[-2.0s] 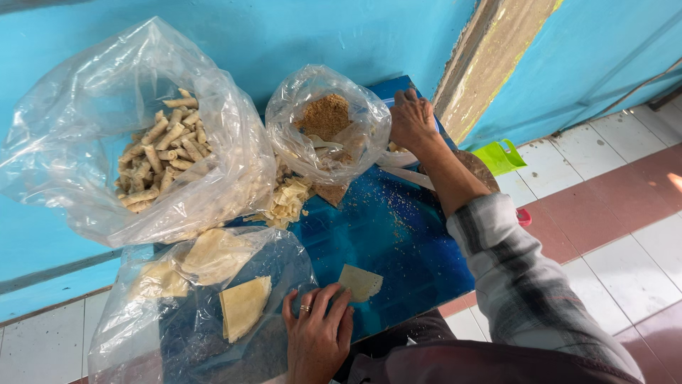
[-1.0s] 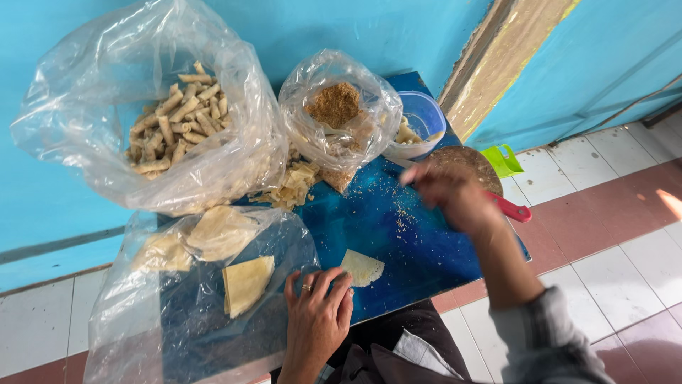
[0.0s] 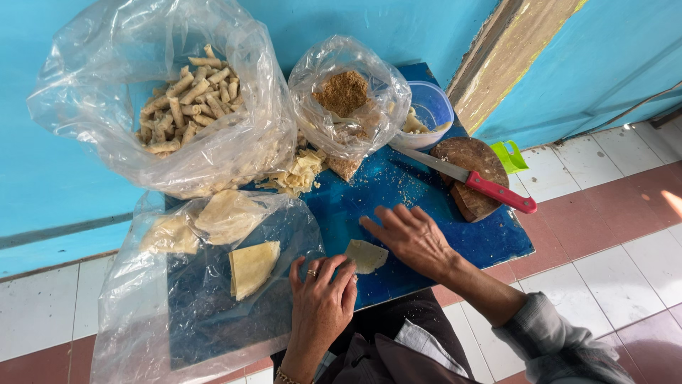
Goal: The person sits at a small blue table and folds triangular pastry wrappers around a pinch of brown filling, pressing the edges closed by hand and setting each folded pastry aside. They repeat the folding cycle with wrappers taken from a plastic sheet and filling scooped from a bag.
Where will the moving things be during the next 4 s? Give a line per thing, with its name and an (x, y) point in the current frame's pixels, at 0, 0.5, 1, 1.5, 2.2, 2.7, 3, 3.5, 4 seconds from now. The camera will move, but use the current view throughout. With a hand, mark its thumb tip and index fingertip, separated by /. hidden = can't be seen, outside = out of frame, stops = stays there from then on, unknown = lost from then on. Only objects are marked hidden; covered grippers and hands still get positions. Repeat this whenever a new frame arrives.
small plastic spoon: hidden hidden hidden hidden (338, 108) (347, 107) (353, 109) (373, 220) (364, 255)
left hand: (353, 280)/(352, 266) (353, 281)/(352, 267) (355, 280)/(354, 269) (356, 281)/(354, 268) (353, 269)/(346, 268) (354, 266)/(346, 262) (349, 266)/(344, 259) (345, 268)/(340, 260) (342, 269)/(337, 258)
right hand: (387, 240)/(360, 226) (391, 252)/(362, 241) (348, 116)/(349, 120) (342, 114)/(344, 104) (354, 104)/(346, 105) (362, 106)/(358, 102) (368, 107)/(362, 104) (399, 219)/(388, 213) (397, 266)/(382, 252)

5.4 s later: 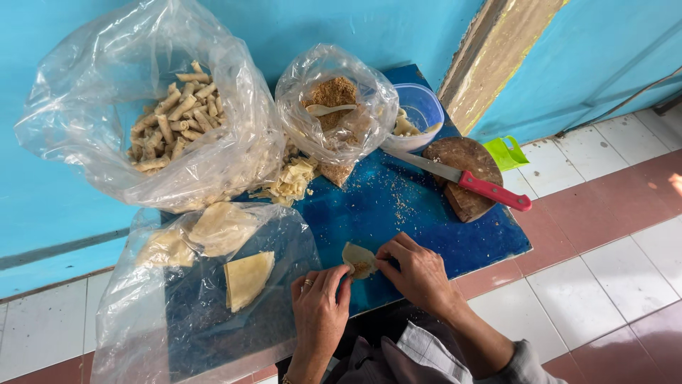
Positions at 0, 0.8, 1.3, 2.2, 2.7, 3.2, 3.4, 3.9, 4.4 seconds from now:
pastry wrapper: (359, 260) (352, 257) (350, 254) (351, 252) (351, 252) (352, 248) (350, 247) hidden hidden
left hand: (349, 280)/(345, 268) (346, 271)/(346, 265) (345, 265)/(341, 262) (350, 266)/(348, 261) (348, 265)/(347, 252) (346, 257)/(348, 248) (349, 255)/(347, 245) (308, 267)/(307, 265) (248, 296)/(241, 285)
right hand: (377, 262)/(381, 255) (358, 278)/(353, 264) (357, 271)/(355, 263) (355, 259)/(357, 251) (359, 258)/(359, 252) (363, 252)/(359, 246) (368, 257)/(355, 237) (338, 239)/(337, 232) (272, 285)/(261, 273)

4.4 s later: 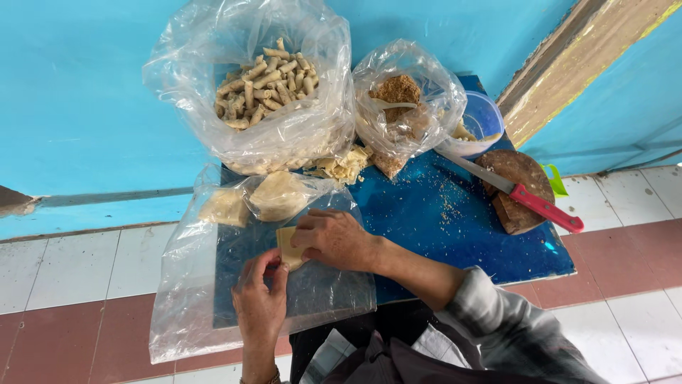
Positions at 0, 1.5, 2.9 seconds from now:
pastry wrapper: hidden (297, 247) (333, 208)
left hand: (282, 266)/(278, 254) (297, 258)/(282, 258) (284, 260)/(274, 245)
right hand: (307, 259)/(300, 245) (305, 247)/(304, 245) (345, 188)/(337, 195)

